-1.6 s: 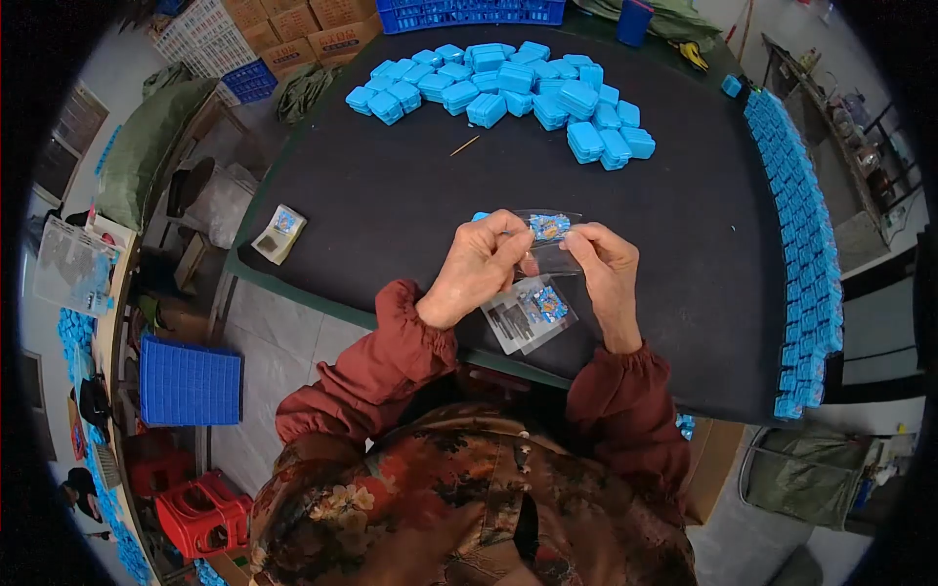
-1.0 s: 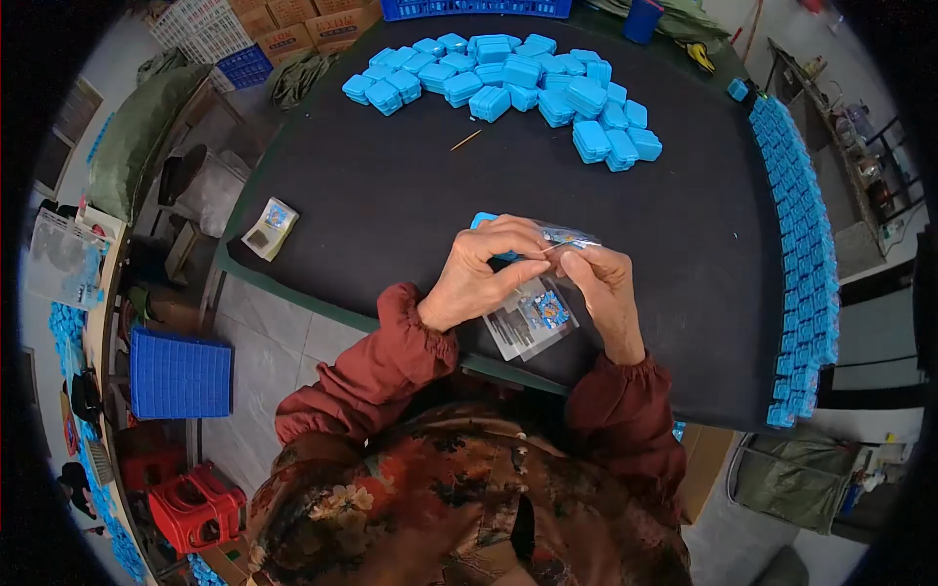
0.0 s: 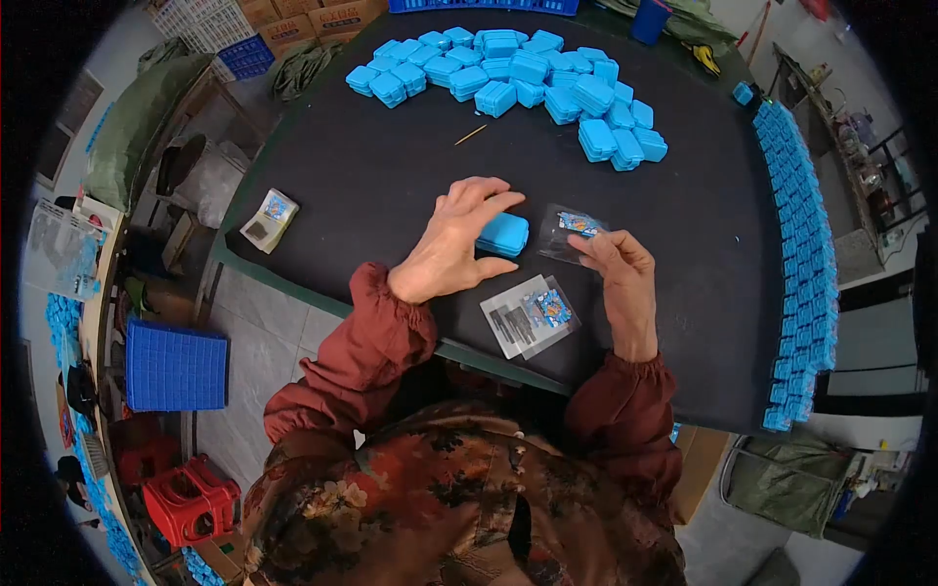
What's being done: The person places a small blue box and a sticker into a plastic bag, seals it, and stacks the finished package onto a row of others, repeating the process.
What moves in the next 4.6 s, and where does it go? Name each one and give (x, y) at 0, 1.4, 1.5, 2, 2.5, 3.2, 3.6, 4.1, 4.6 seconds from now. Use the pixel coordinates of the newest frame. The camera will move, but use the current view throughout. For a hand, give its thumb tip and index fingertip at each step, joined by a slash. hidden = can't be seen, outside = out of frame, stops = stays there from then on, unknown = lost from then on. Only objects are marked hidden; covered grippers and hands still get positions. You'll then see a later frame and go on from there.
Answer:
small blue plastic box: (503, 234) (511, 232) (514, 231) (521, 234) (536, 239) (565, 227) (575, 232) (573, 227) (568, 284)
clear plastic bag with colorful sticker: (572, 233) (557, 235) (558, 233) (565, 234) (571, 230) (568, 219) (578, 230) (576, 224) (573, 268)
left hand: (511, 255)/(520, 215) (514, 257)/(523, 211) (519, 258)/(527, 205) (519, 260)/(532, 207) (536, 266)/(550, 216) (554, 247)/(568, 187) (562, 255)/(576, 212) (562, 256)/(563, 220) (577, 261)/(578, 252)
right hand: (599, 237)/(590, 244) (582, 249)/(577, 254) (582, 248)/(577, 250) (592, 243)/(583, 250) (587, 247)/(629, 211) (560, 247)/(589, 202) (562, 265)/(582, 219) (559, 267)/(594, 210) (549, 298)/(603, 227)

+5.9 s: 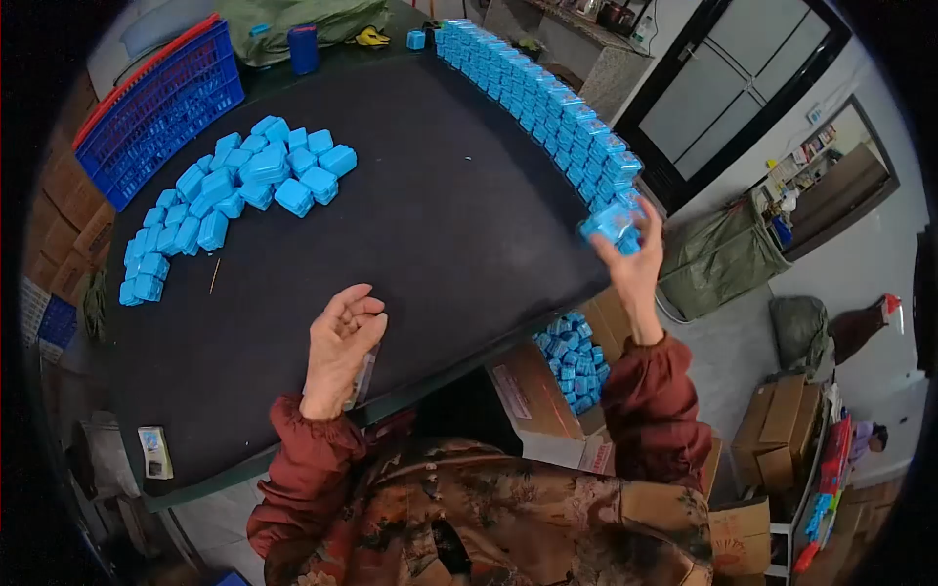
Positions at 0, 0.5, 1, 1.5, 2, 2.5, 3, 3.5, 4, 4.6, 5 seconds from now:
small blue plastic box: (611, 226) (637, 185) hidden hidden hidden hidden hidden hidden hidden hidden hidden
clear plastic bag with colorful sticker: (614, 223) (639, 182) hidden hidden hidden hidden hidden hidden hidden hidden hidden
small blue plastic box: (295, 198) (295, 198) (295, 198) (295, 198) (295, 198) (295, 198) (295, 198) (295, 198) (295, 198) (296, 202) (297, 246)
clear plastic bag with colorful sticker: hidden hidden (347, 361) (341, 361) (353, 325) (296, 329) (313, 361) (323, 359) (362, 298) (406, 265) (391, 271)
left hand: (379, 318)/(373, 287) (368, 315)/(357, 288) (327, 371)/(313, 357) (333, 376)/(316, 351) (338, 369)/(303, 327) (279, 338)/(281, 349) (291, 365)/(304, 370) (303, 340)/(299, 342) (306, 269)/(316, 223) (284, 215)/(301, 190) (293, 269)/(295, 227)
right hand: (595, 239)/(639, 200) (621, 187)/(661, 172) (396, 338)/(390, 320) (349, 354)/(359, 349) (364, 312)/(364, 312) (310, 347)/(311, 325) (330, 351)/(335, 357) (338, 361)/(337, 358) (394, 292)/(399, 302) (437, 253)/(437, 263) (423, 261)/(425, 272)

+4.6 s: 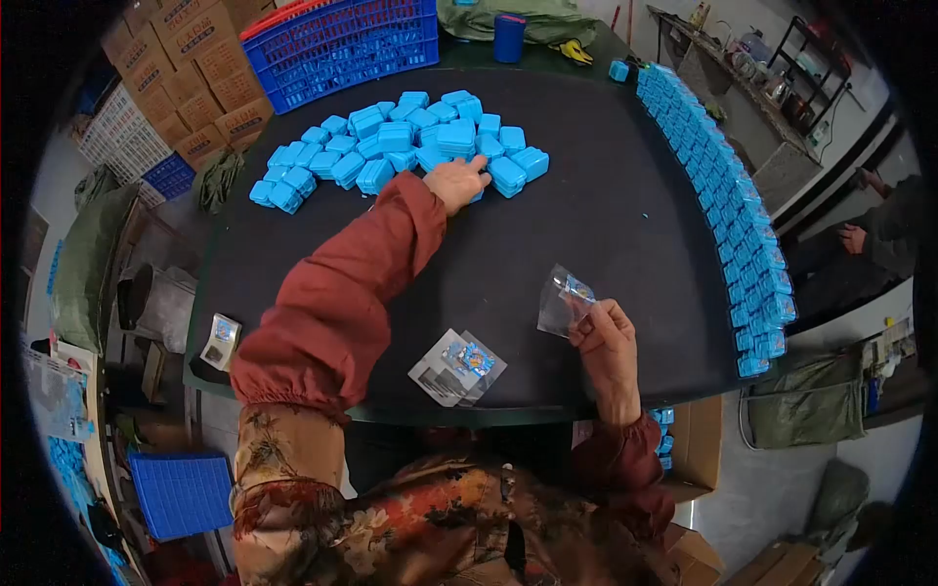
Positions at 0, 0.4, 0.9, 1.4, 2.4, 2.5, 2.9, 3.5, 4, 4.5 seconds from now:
small blue plastic box: (472, 188) (460, 231) (430, 309) (436, 340) (450, 379) (452, 387) (415, 333) (433, 340) (440, 353) (449, 355)
clear plastic bag with colorful sticker: (566, 302) (549, 301) (499, 305) (486, 334) (495, 319) (495, 323) (503, 324) (495, 338) (495, 343) (484, 344)
left hand: (456, 194)/(482, 178) (447, 250)/(465, 212) (445, 329)/(437, 280) (442, 354)/(443, 309) (456, 403)/(468, 346) (453, 406)/(468, 350) (422, 363)/(417, 305) (447, 365)/(438, 312) (452, 372)/(448, 323) (460, 373)/(469, 316)
right hand: (599, 305)/(595, 314) (583, 306)/(581, 317) (530, 320)/(525, 326) (511, 343)/(508, 346) (511, 361)/(510, 355) (512, 364)/(510, 356) (532, 359)/(517, 362) (524, 367)/(508, 367) (522, 368)/(508, 368) (499, 370)/(496, 368)

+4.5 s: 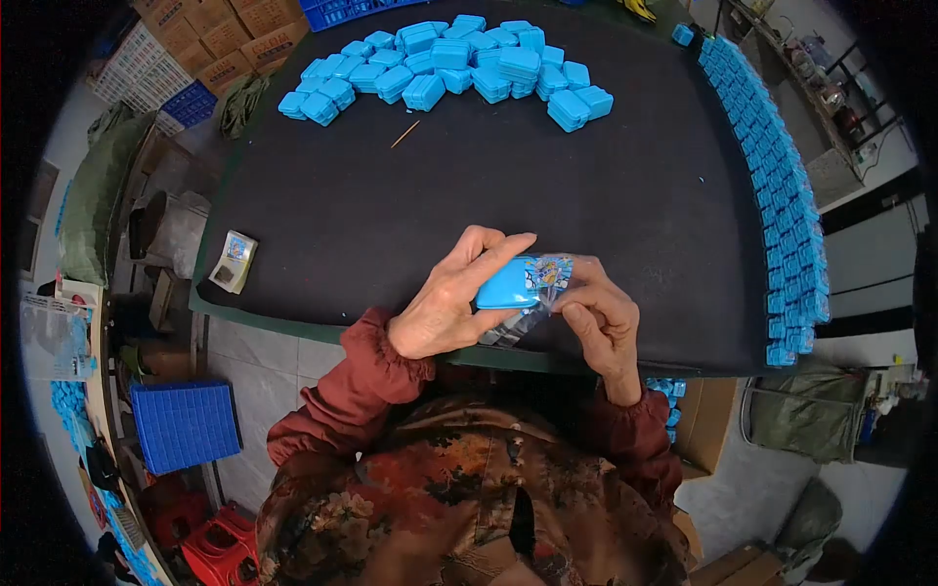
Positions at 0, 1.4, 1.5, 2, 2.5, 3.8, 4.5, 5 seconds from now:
small blue plastic box: (507, 286) (531, 206) (523, 204) (522, 207) (524, 206) (592, 300) (773, 352) (818, 329)
clear plastic bag with colorful sticker: (545, 278) (537, 199) (525, 197) (525, 201) (526, 203) (594, 295) (777, 352) (821, 328)
left hand: (511, 309)/(536, 244) (521, 231)/(526, 184) (511, 231)/(516, 183) (512, 238)/(522, 191) (514, 233)/(527, 185) (600, 293)/(601, 274) (600, 300)/(601, 260) (578, 289)/(576, 255)
right hand: (561, 309)/(557, 307) (528, 235)/(561, 175) (524, 235)/(553, 175) (524, 239)/(543, 197) (523, 237)/(541, 199) (573, 321)/(622, 265) (754, 358)/(806, 353) (811, 326)/(838, 329)

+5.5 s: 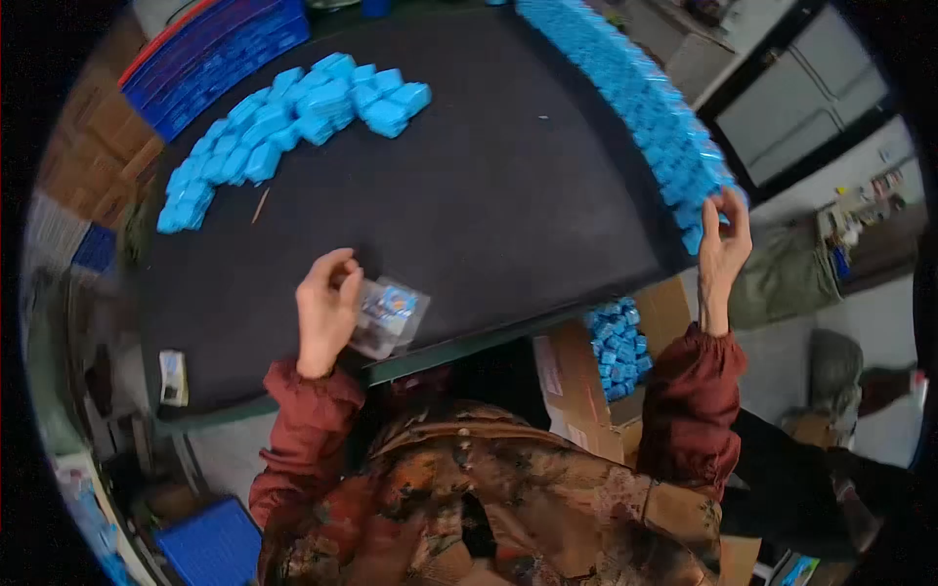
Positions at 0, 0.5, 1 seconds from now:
left hand: (357, 273)/(351, 254) (366, 316)/(353, 291) (375, 306)/(372, 303)
right hand: (706, 203)/(721, 192) (398, 302)/(409, 297) (394, 291)/(389, 285)

